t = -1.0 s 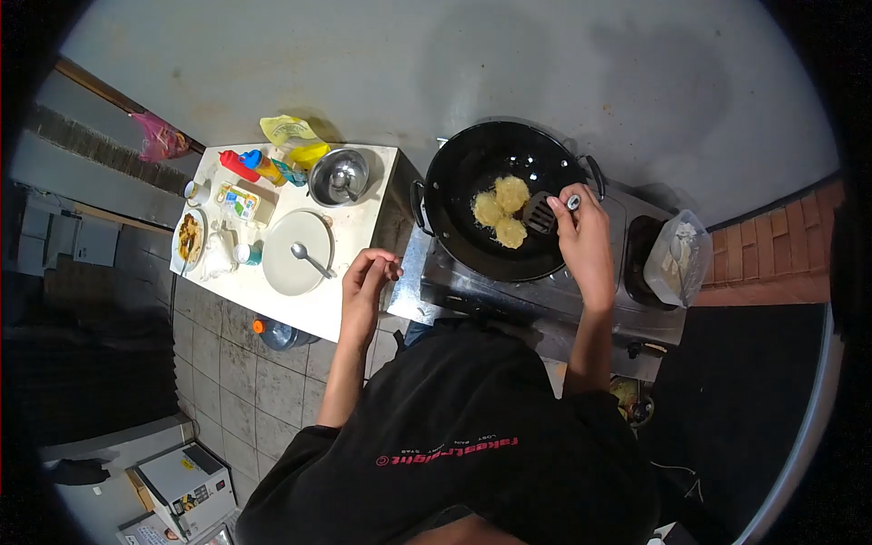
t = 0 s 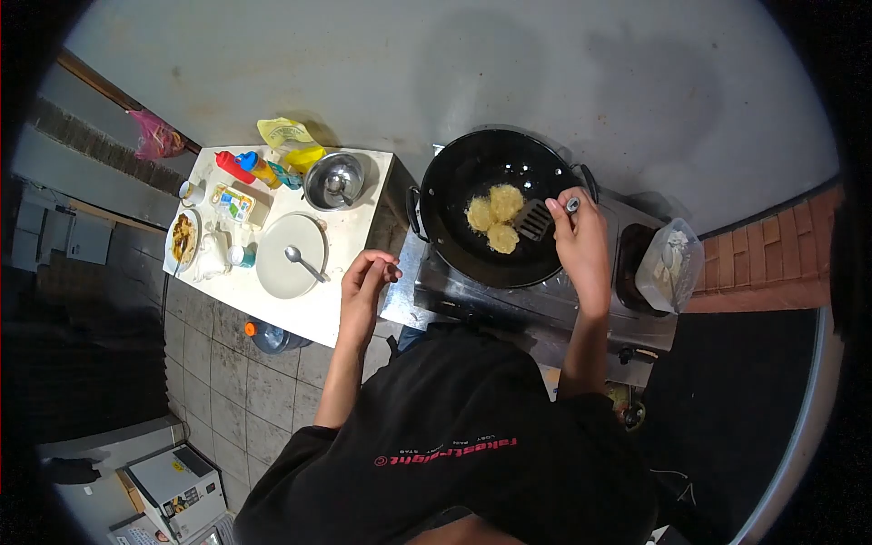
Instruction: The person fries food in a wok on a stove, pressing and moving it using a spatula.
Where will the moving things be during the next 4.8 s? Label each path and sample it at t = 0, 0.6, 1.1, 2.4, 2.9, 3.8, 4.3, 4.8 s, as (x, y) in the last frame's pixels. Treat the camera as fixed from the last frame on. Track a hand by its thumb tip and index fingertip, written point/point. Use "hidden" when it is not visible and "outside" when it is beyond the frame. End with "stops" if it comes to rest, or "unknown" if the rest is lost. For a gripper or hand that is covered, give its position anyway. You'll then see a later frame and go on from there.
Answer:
slotted metal spatula: (542, 215) (544, 221) (544, 214) (547, 213) (547, 217) (538, 209) (519, 183) (527, 181)
lumpy golden fritter: (505, 202) (505, 202) (505, 202) (505, 202) (505, 202) (508, 199) (484, 181) (476, 182)
right hand: (551, 202)/(561, 208) (549, 202)/(560, 207) (551, 199)/(561, 204) (555, 199)/(565, 203) (556, 197)/(566, 201) (544, 189)/(552, 193) (527, 173)/(536, 177) (534, 183)/(543, 184)

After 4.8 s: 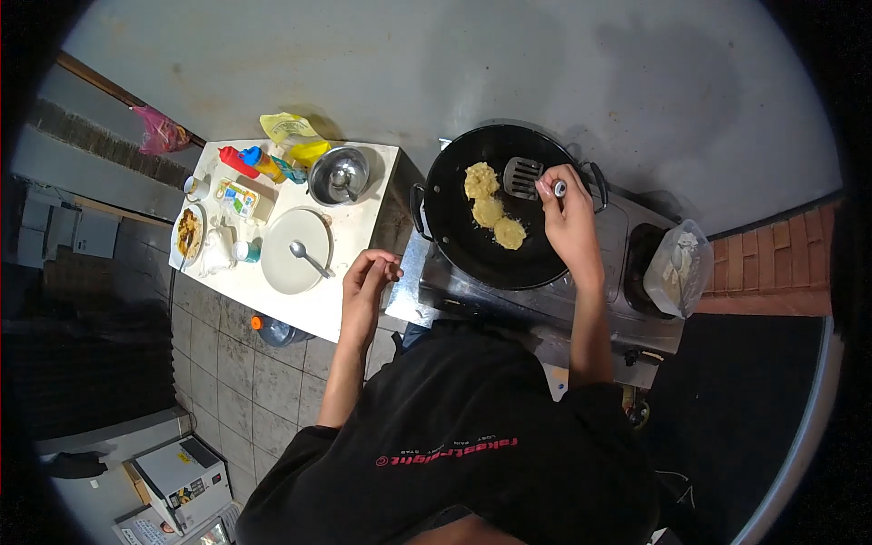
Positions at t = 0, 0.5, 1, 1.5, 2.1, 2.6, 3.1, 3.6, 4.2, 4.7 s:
slotted metal spatula: (534, 181) (530, 177) (538, 174) (532, 172) (516, 209) (521, 195) (540, 184) (535, 202) (534, 224) (537, 223)
lumpy golden fritter: (481, 181) (481, 181) (480, 179) (479, 182) (466, 217) (489, 203) stops
smooth pale yellow fritter: (488, 211) (488, 211) (488, 211) (488, 211) (490, 213) (510, 196) (515, 196) (505, 193) (506, 201) (513, 205)
right hand: (541, 183)/(550, 185) (560, 176)/(558, 182) (590, 170)/(578, 173) (576, 162)/(567, 166) (559, 187)/(552, 197) (536, 207)/(539, 210) (553, 210)/(557, 212) (577, 212)/(570, 212) (570, 231)/(564, 234) (553, 230)/(555, 237)

